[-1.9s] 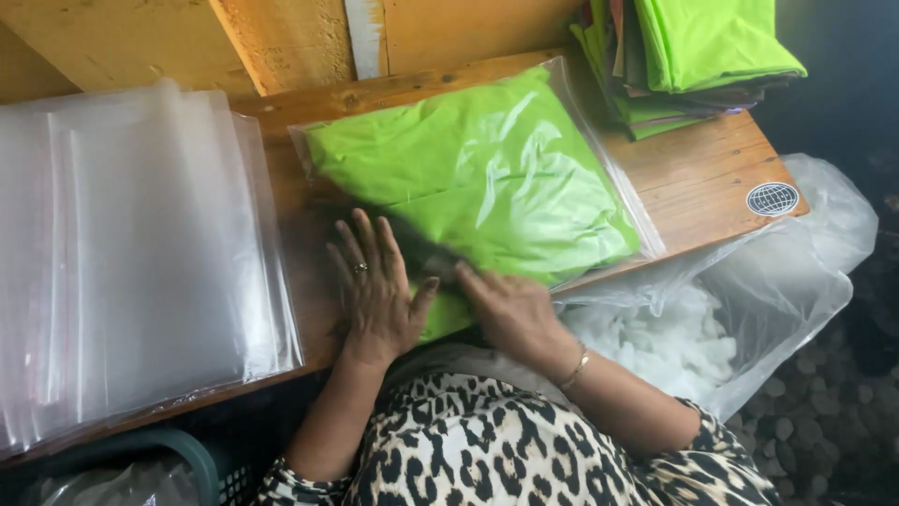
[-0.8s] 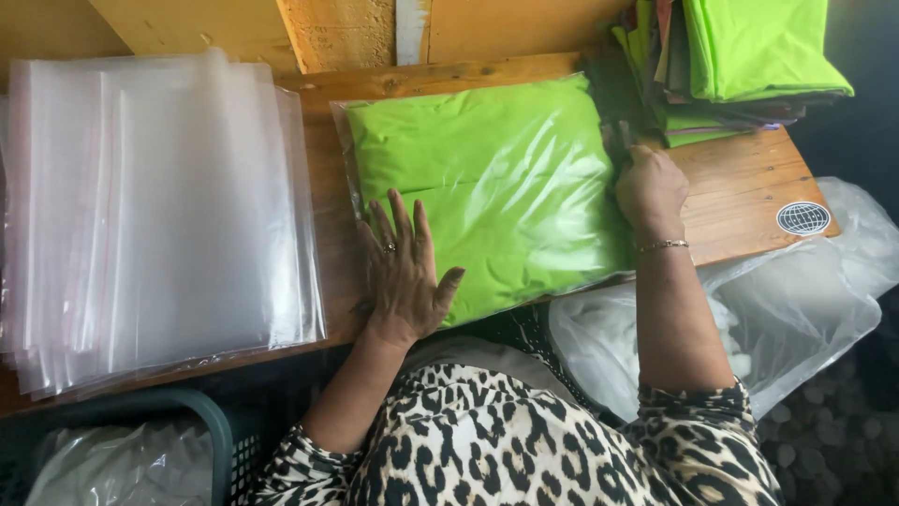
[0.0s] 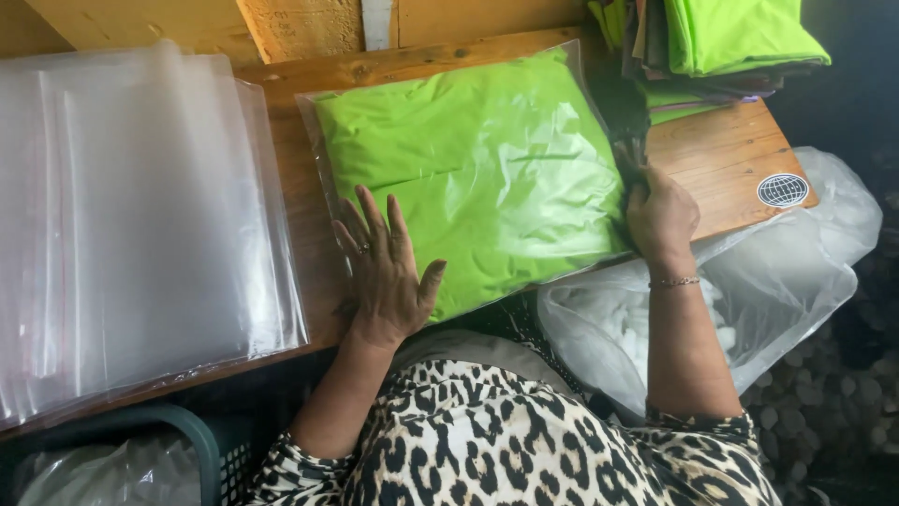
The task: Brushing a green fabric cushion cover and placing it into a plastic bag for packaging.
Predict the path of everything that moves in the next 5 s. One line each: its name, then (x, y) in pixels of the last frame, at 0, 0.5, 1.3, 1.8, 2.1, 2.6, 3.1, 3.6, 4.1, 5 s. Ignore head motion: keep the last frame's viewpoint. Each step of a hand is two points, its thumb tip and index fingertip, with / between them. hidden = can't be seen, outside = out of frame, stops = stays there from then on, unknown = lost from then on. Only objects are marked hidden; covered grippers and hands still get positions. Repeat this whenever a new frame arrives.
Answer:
green cushion in clear plastic bag: (472, 177) (486, 175) (487, 180) (492, 179) (494, 178) (500, 179) (486, 197) (474, 199) (479, 201) (539, 97)
dark feather duster brush: (625, 126) (429, 151) (469, 149) (413, 159) (442, 127) (466, 152) (613, 114) (609, 133) (529, 225) (594, 209)
left hand: (447, 263)/(392, 195) (444, 264)/(384, 195) (442, 272)/(380, 199) (438, 275)/(378, 201) (439, 271)/(384, 201) (443, 255)/(399, 198) (443, 262)/(404, 214) (447, 117)/(416, 105) (461, 102)/(417, 93) (570, 50)/(545, 22)
right hand: (640, 189)/(640, 176) (497, 220)/(482, 192) (527, 234)/(515, 201) (479, 251)/(462, 222) (501, 199)/(493, 174) (523, 241)/(516, 223) (627, 183)/(625, 163) (632, 216)/(629, 192) (597, 293)/(583, 264) (684, 280)/(667, 249)

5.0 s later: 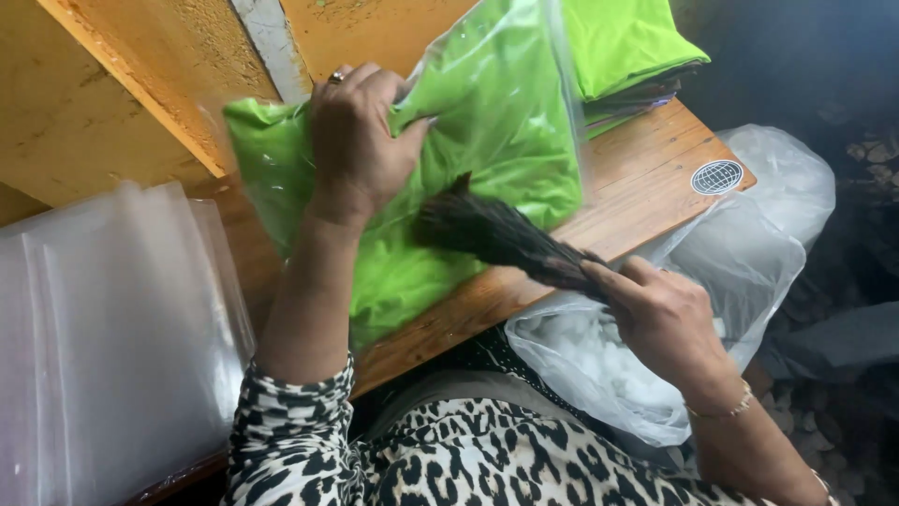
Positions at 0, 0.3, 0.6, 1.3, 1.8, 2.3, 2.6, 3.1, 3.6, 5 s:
green cushion in clear plastic bag: (421, 162) (440, 136) (402, 181) (412, 211) (400, 220) (414, 222) (417, 223) (416, 232) (423, 221) (421, 218)
dark feather duster brush: (513, 242) (520, 230) (495, 339) (334, 258) (511, 143) (446, 150) (438, 157) (504, 135) (396, 230) (409, 252)
left hand: (437, 118)/(403, 104) (453, 178)/(453, 183) (423, 265)/(412, 238) (391, 310)/(384, 316) (422, 280)/(386, 242) (419, 299)/(390, 249) (431, 308)/(354, 242) (433, 311)/(350, 246) (429, 310)/(348, 248) (418, 305)/(356, 248)
right hand: (611, 290)/(585, 265) (565, 250)/(542, 234) (614, 347)/(583, 333) (435, 291)/(394, 269) (534, 196)/(534, 179) (490, 227)/(475, 179) (475, 221)/(469, 201) (532, 189)/(538, 181) (476, 293)/(455, 258) (492, 302)/(470, 273)

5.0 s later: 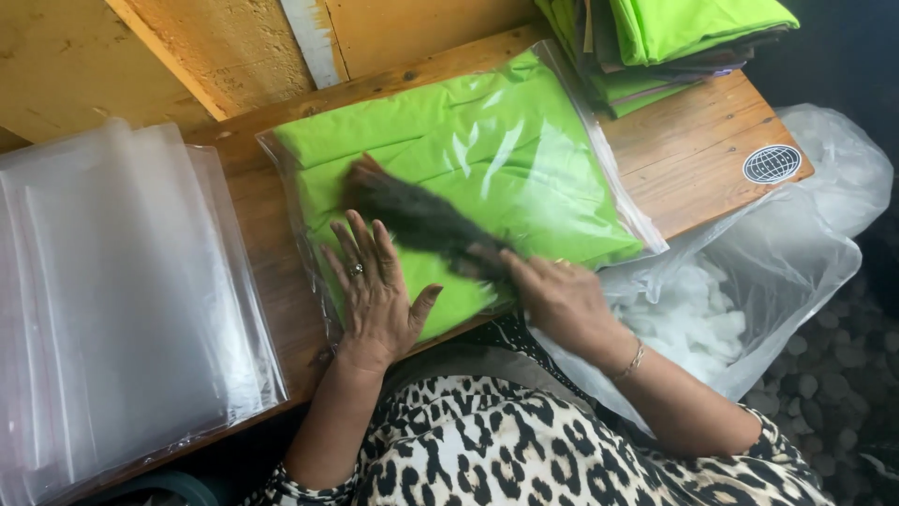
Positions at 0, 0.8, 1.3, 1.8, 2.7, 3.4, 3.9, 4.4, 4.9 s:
green cushion in clear plastic bag: (452, 190) (448, 196) (441, 206) (442, 197) (462, 187) (458, 185) (458, 198) (457, 203) (457, 213)
dark feather duster brush: (433, 225) (438, 150) (509, 121) (581, 125) (589, 151) (583, 132) (559, 94) (407, 193) (404, 157)
left hand: (442, 286)/(377, 219) (451, 292)/(372, 220) (456, 286)/(400, 220) (398, 268)/(347, 210) (383, 241)/(385, 178) (439, 249)/(406, 204) (429, 261)/(402, 208) (431, 282)/(406, 228) (445, 290)/(356, 229)
right hand: (519, 286)/(498, 253) (521, 212)/(502, 181) (563, 212)/(554, 187) (602, 204)/(601, 184) (620, 256)/(622, 222) (600, 216)/(598, 190) (592, 165)/(597, 156) (500, 234)/(478, 213) (486, 218)/(478, 202)

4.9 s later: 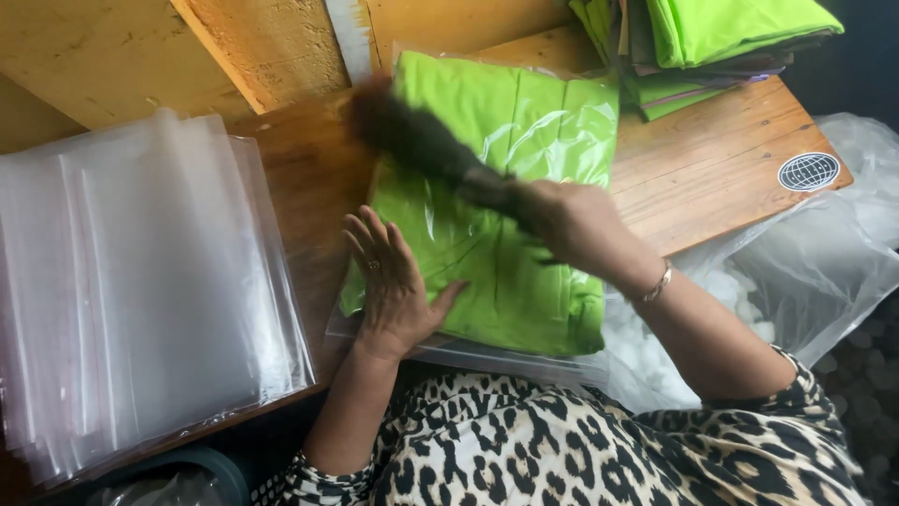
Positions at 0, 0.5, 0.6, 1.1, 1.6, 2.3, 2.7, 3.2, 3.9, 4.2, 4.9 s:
green cushion in clear plastic bag: (489, 208) (479, 215) (482, 212) (481, 210) (492, 199) (494, 200) (489, 203) (489, 210) (490, 209) (493, 209) (475, 192)
dark feather duster brush: (438, 152) (494, 70) (474, 78) (511, 82) (477, 177) (495, 176) (530, 136) (634, 129) (619, 127) (670, 193) (570, 82)
left hand: (472, 284)/(391, 219) (472, 285)/(388, 223) (470, 287)/(388, 217) (471, 284)/(390, 217) (472, 284)/(391, 213) (472, 286)/(394, 214) (473, 284)/(402, 212) (474, 285)/(400, 215) (471, 281)/(405, 210) (432, 268)/(379, 211) (518, 320)/(507, 284)
right hand: (517, 214)/(509, 198) (564, 98)/(542, 94) (538, 118)/(531, 116) (583, 120)/(574, 107) (571, 185)/(559, 175) (584, 219)/(576, 205) (596, 209)/(595, 196) (661, 187)/(667, 184) (652, 203)/(656, 195) (732, 262)/(740, 269) (613, 169)/(615, 148)

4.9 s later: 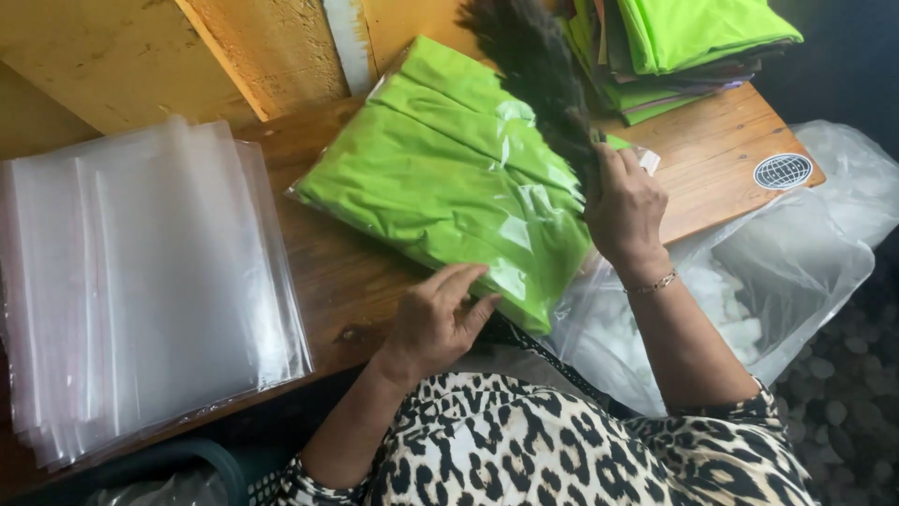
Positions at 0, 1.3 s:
dark feather duster brush: (548, 84) (605, 127)
left hand: (502, 302)/(492, 270) (503, 262)/(469, 203)
right hand: (591, 164)/(592, 144) (646, 181)/(643, 168)

